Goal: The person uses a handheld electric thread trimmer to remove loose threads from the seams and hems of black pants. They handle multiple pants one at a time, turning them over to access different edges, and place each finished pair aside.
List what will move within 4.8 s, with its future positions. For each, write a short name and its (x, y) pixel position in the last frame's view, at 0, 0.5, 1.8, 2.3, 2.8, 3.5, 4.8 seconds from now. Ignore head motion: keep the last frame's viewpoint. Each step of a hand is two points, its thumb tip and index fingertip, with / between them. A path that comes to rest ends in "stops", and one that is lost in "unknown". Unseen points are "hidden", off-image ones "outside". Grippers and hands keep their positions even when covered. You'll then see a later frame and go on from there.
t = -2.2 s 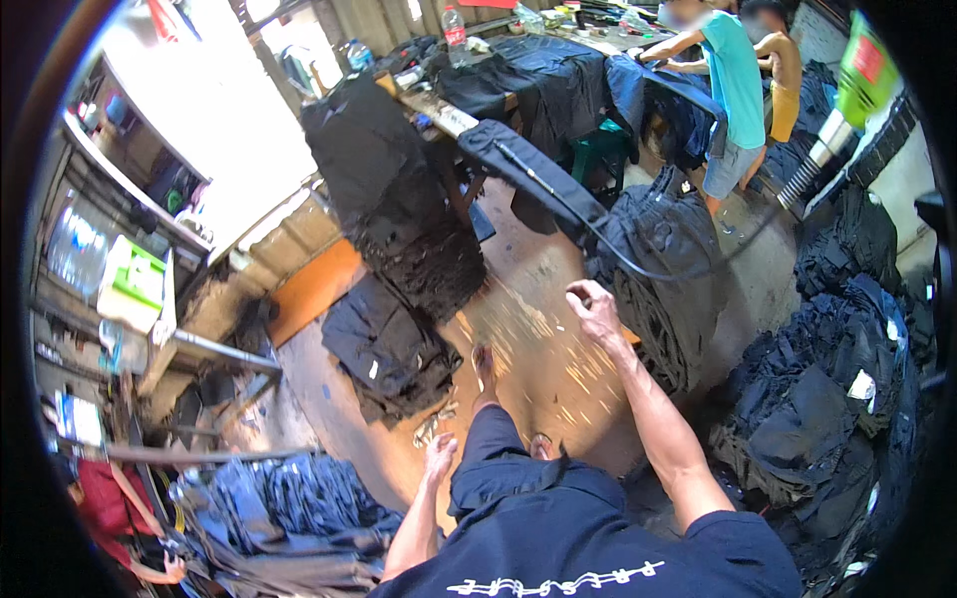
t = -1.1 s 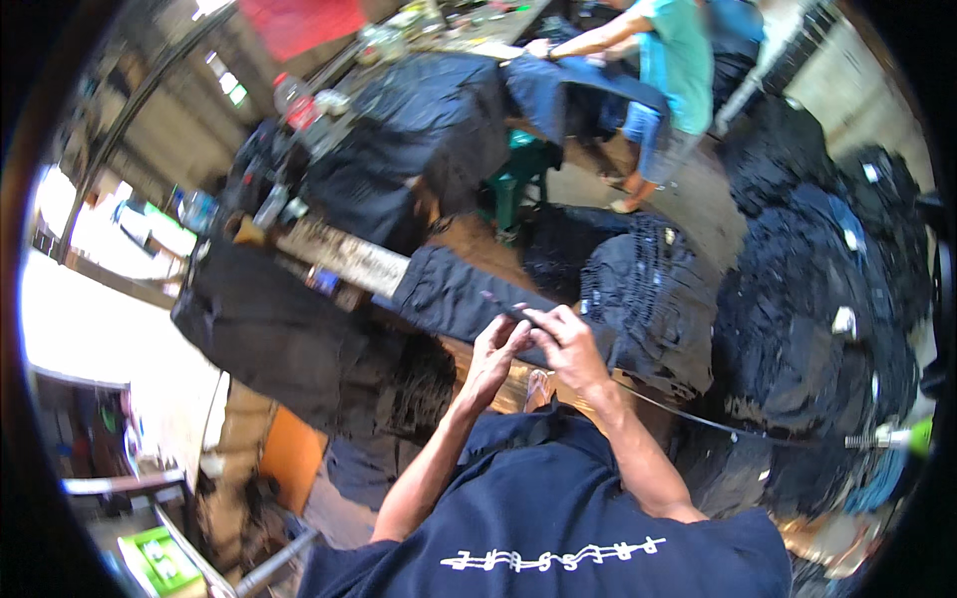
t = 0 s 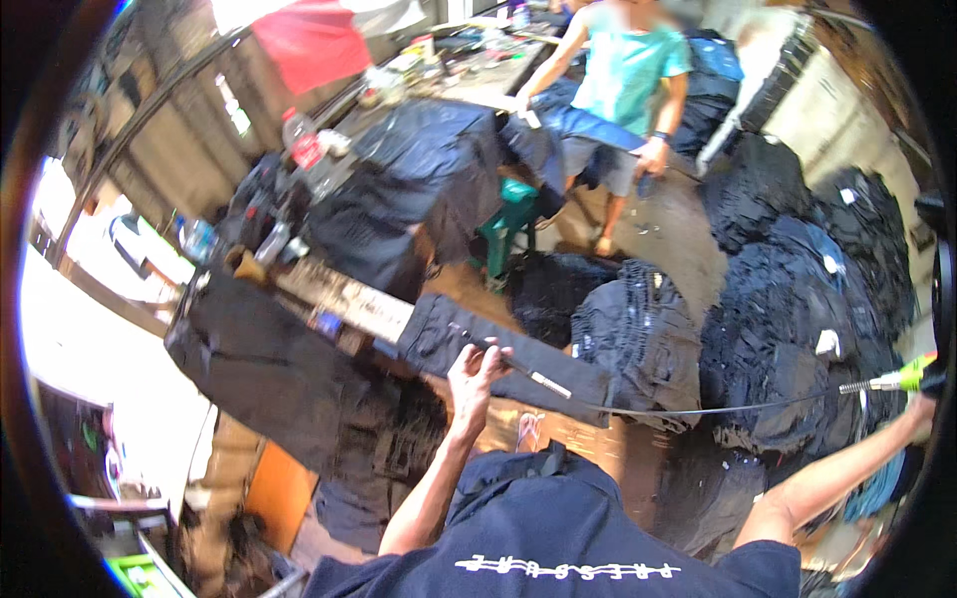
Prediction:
pen-shaped electric thread trimmer: (511, 363) (502, 355) (503, 344) (501, 365) (502, 365) (505, 365) (500, 357)
black pants with elastic waistband: (493, 359) (493, 359) (479, 360) (474, 351) (472, 349) (476, 350) (475, 357)
left hand: (493, 350)/(494, 343) (487, 346)/(489, 341) (453, 363)/(431, 341) (451, 367)/(416, 352) (450, 367)/(411, 354) (453, 367)/(413, 357) (452, 371)/(420, 351)

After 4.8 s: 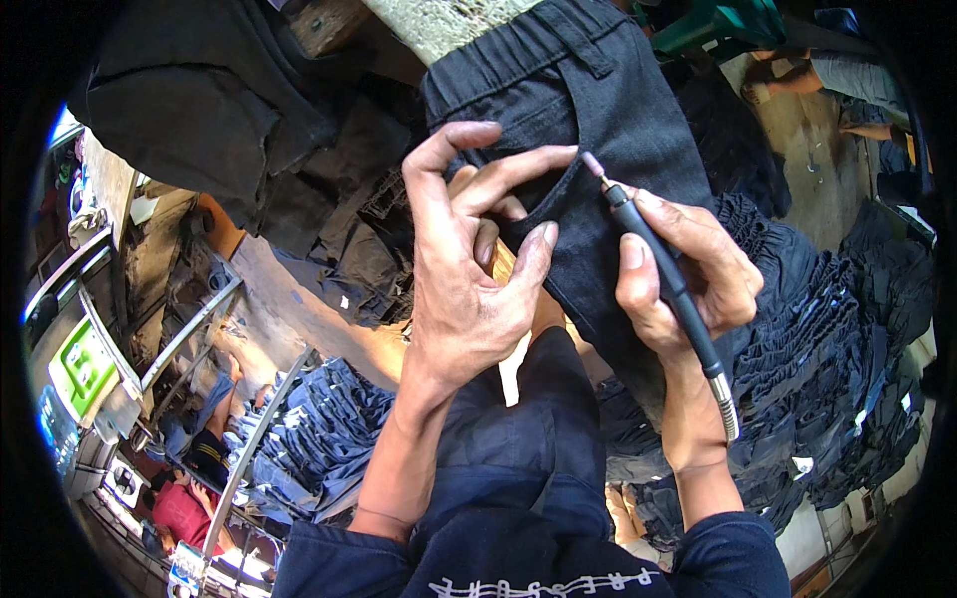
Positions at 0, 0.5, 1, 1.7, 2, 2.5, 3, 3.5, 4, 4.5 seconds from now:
pen-shaped electric thread trimmer: (661, 269) (667, 262) (735, 283) (709, 392) (704, 401) (689, 430) (752, 348) (755, 369) (683, 437) (675, 438)
black pants with elastic waistband: (598, 187) (597, 189) (620, 209) (620, 228) (618, 261) (626, 268) (616, 254) (624, 268) (635, 283) (638, 294)
left hand: (542, 231)/(488, 134) (544, 231)/(493, 137) (609, 267)/(554, 161) (636, 287)/(638, 188) (656, 372)/(574, 286) (639, 376)/(602, 328) (645, 370)/(595, 316) (628, 373)/(591, 327) (627, 377)/(599, 334) (626, 376)/(601, 333)
right hand: (625, 234)/(642, 194) (626, 224)/(647, 185) (728, 242)/(736, 195) (699, 369)/(717, 339) (695, 381)/(708, 353) (680, 406)/(690, 388) (709, 316)/(741, 291) (735, 330)/(760, 315) (676, 419)/(685, 402) (665, 421)/(667, 405)

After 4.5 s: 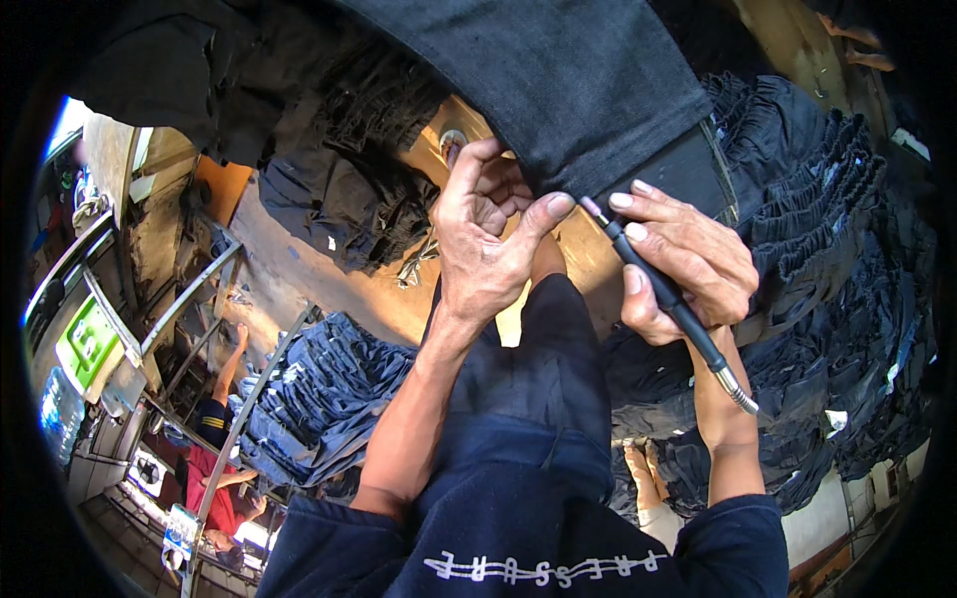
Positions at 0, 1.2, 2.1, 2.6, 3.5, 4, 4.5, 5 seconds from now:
pen-shaped electric thread trimmer: (661, 287) (679, 271) (674, 270) (678, 266) (695, 254) (708, 249) (715, 240) (671, 268)
black pants with elastic waistband: (553, 75) (554, 83) (547, 77) (544, 76) (533, 75) (530, 75) (530, 74) (546, 80)
left hand: (568, 197)/(521, 141) (569, 199)/(517, 145) (537, 179)/(518, 136) (535, 179)/(521, 132) (530, 181)/(513, 126) (533, 182)/(512, 125) (532, 187)/(511, 132) (543, 170)/(525, 139)
right hand: (641, 258)/(633, 223) (666, 243)/(667, 203) (660, 243)/(655, 209) (656, 237)/(655, 199) (683, 227)/(688, 187) (689, 215)/(702, 181) (704, 204)/(715, 172) (655, 244)/(652, 207)

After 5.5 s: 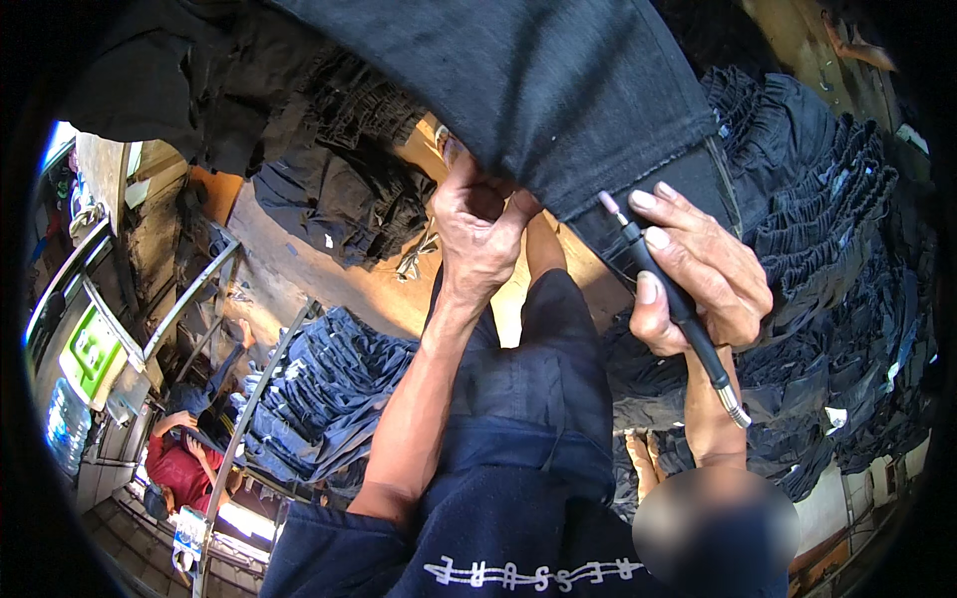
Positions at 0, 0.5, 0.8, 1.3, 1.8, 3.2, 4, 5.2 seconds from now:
pen-shaped electric thread trimmer: (670, 293) (685, 287) (743, 268) (737, 124) (718, 190) (755, 466) (731, 87) (786, 400)
black pants with elastic waistband: (538, 87) (530, 85) (517, 76) outside (410, 12) (657, 222) (497, 66) (660, 174)
left hand: (540, 184)/(512, 147) (530, 196)/(506, 132) (528, 199)/(506, 140) (526, 145)/(468, 150) (475, 159)/(463, 154) (683, 151)/(645, 36) outside (579, 93)/(546, 66)
right hand: (660, 267)/(655, 225) (673, 258)/(677, 216) (746, 242)/(769, 176) (660, 89)/(689, 64) (674, 140)/(723, 123) (768, 434)/(783, 447) (647, 21)/(705, 20) (792, 360)/(806, 364)

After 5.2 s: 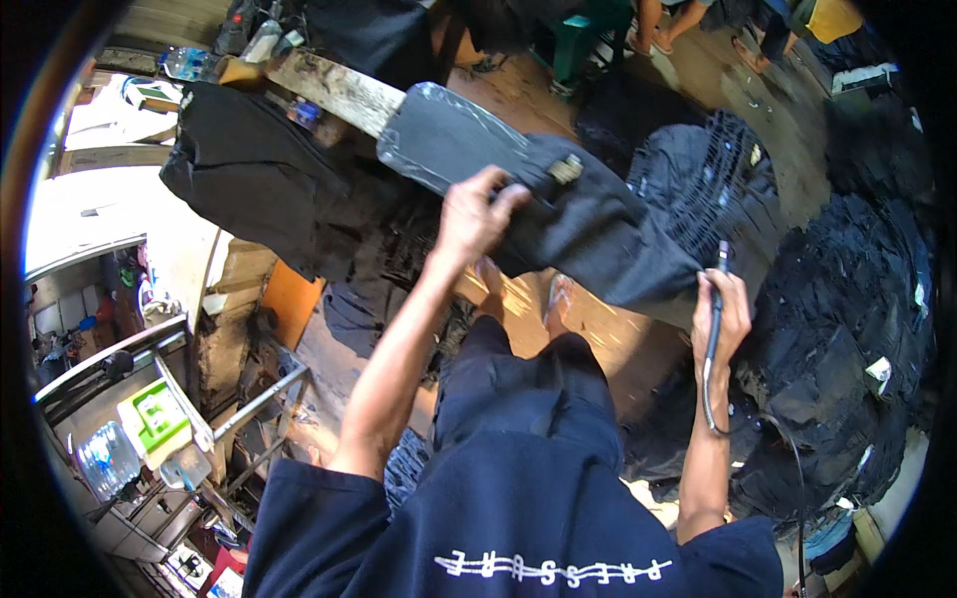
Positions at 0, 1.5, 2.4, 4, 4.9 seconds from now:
pen-shaped electric thread trimmer: (718, 306) (587, 475) (759, 297) (553, 192) (499, 176)
black pants with elastic waistband: (606, 232) (363, 352) hidden hidden hidden
black pants with white logo: hidden hidden (749, 234) (489, 158) (477, 164)
left hand: (522, 195)/(509, 189) (321, 349)/(297, 330) (654, 202)/(658, 164) (469, 163)/(458, 119) (467, 162)/(447, 116)
right hand: (706, 280)/(712, 274) (561, 442)/(569, 435) (748, 269)/(773, 262) (528, 169)/(525, 161) (483, 168)/(482, 149)

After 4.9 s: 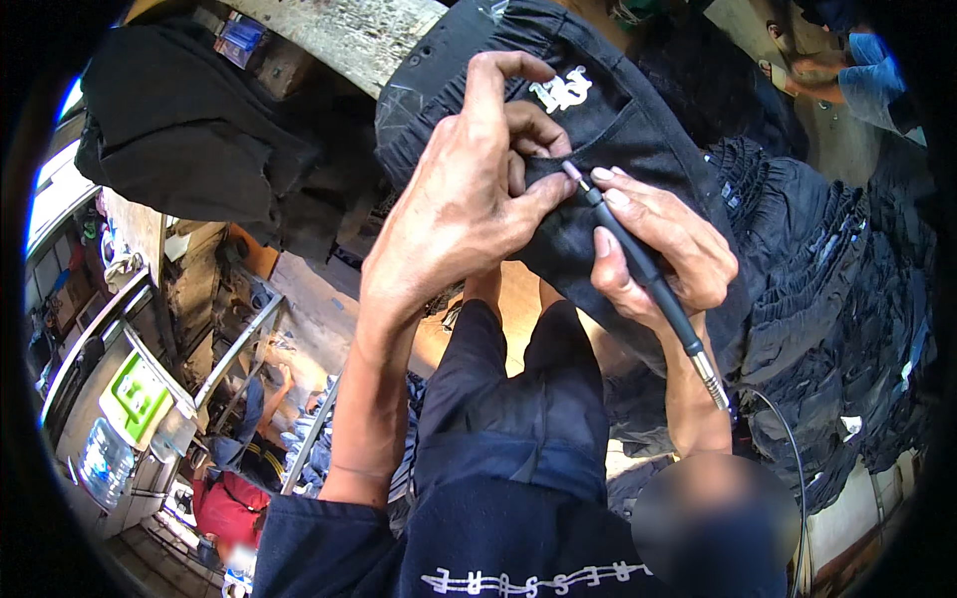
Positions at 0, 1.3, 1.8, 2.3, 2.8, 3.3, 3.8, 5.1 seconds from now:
pen-shaped electric thread trimmer: (640, 266) (658, 249) (666, 245) (675, 238) (682, 226) (711, 301) (631, 223) (645, 218)
black pants with white logo: (591, 202) (598, 195) (600, 193) (602, 193) (602, 191) (607, 204) (530, 147) (526, 158)
left hand: (565, 185)/(539, 75) (567, 177)/(524, 63) (567, 177)/(524, 61) (564, 181)/(530, 67) (559, 179)/(534, 75) (545, 154)/(493, 110) (566, 77)/outside (561, 53)/outside
right hand: (606, 224)/(615, 189) (624, 205)/(637, 174) (636, 199)/(650, 171) (643, 188)/(660, 165) (649, 176)/(668, 152) (692, 256)/(701, 237) (600, 181)/(605, 145) (612, 176)/(612, 146)

